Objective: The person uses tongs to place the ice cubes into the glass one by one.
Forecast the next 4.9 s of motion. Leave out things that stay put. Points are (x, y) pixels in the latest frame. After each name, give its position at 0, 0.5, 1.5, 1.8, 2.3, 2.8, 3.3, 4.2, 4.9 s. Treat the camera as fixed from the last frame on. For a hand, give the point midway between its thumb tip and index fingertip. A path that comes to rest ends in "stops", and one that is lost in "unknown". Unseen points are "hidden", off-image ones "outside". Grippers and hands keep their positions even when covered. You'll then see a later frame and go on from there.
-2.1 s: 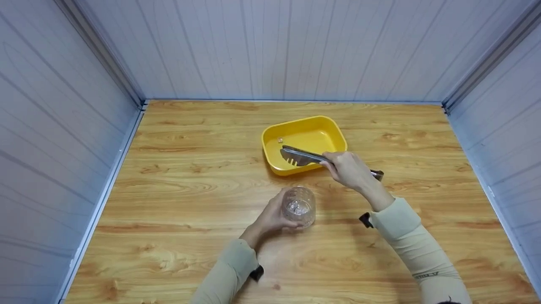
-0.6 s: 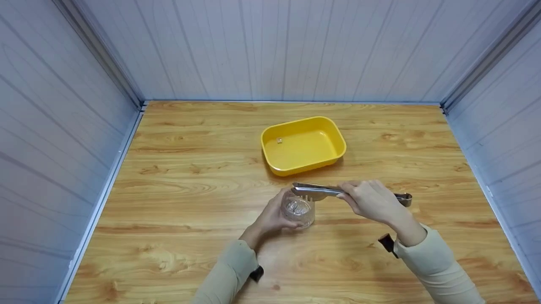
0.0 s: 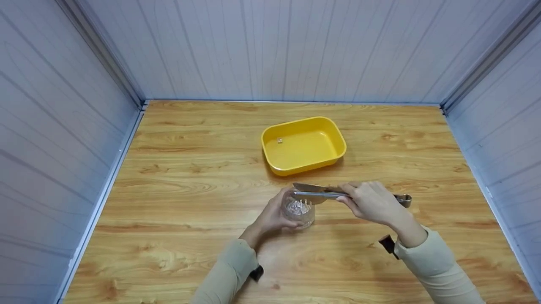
metal tongs: (333, 193) (331, 187) (329, 167) (324, 161) (321, 155) (319, 152) (313, 148) (303, 145) (298, 144)
right hand: (337, 195) (334, 190) (327, 167) (325, 164) (321, 160) (318, 156) (313, 151) (302, 149) (299, 145)

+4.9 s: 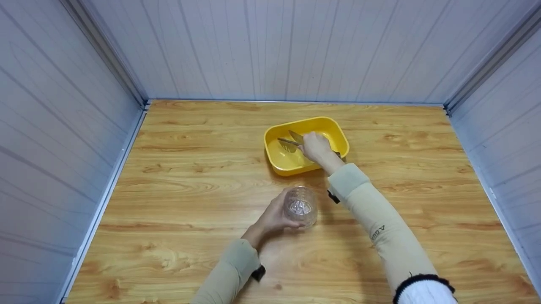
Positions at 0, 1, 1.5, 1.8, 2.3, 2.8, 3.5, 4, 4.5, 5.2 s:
metal tongs: (300, 144) (296, 139) (296, 139) (297, 139) (299, 141) (305, 140) (313, 141) (320, 143) (328, 147) (338, 165)
right hand: (301, 145) (297, 143) (299, 141) (301, 140) (302, 143) (305, 144) (313, 145) (320, 146) (328, 152) (340, 170)

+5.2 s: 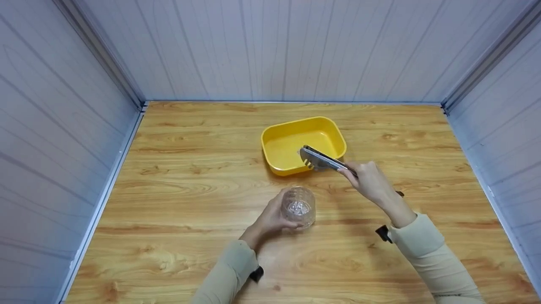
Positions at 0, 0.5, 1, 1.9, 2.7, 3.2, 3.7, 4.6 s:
metal tongs: (336, 165) (340, 182) (341, 198) (339, 206) (341, 205) (348, 198) (359, 192) (371, 184)
small clear ice cube: (302, 153) (301, 169) (301, 186) (300, 198) hidden hidden hidden hidden
right hand: (337, 170) (343, 188) (344, 202) (342, 208) (342, 208) (346, 206) (357, 197) (370, 187)

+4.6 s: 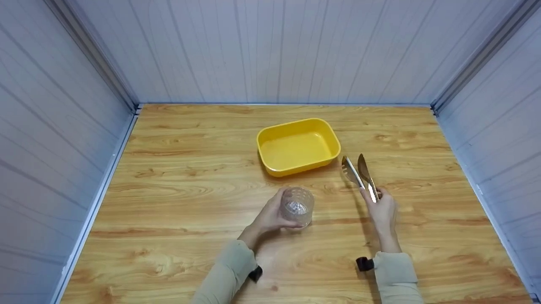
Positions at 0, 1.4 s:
left hand: (293, 204) (249, 196)

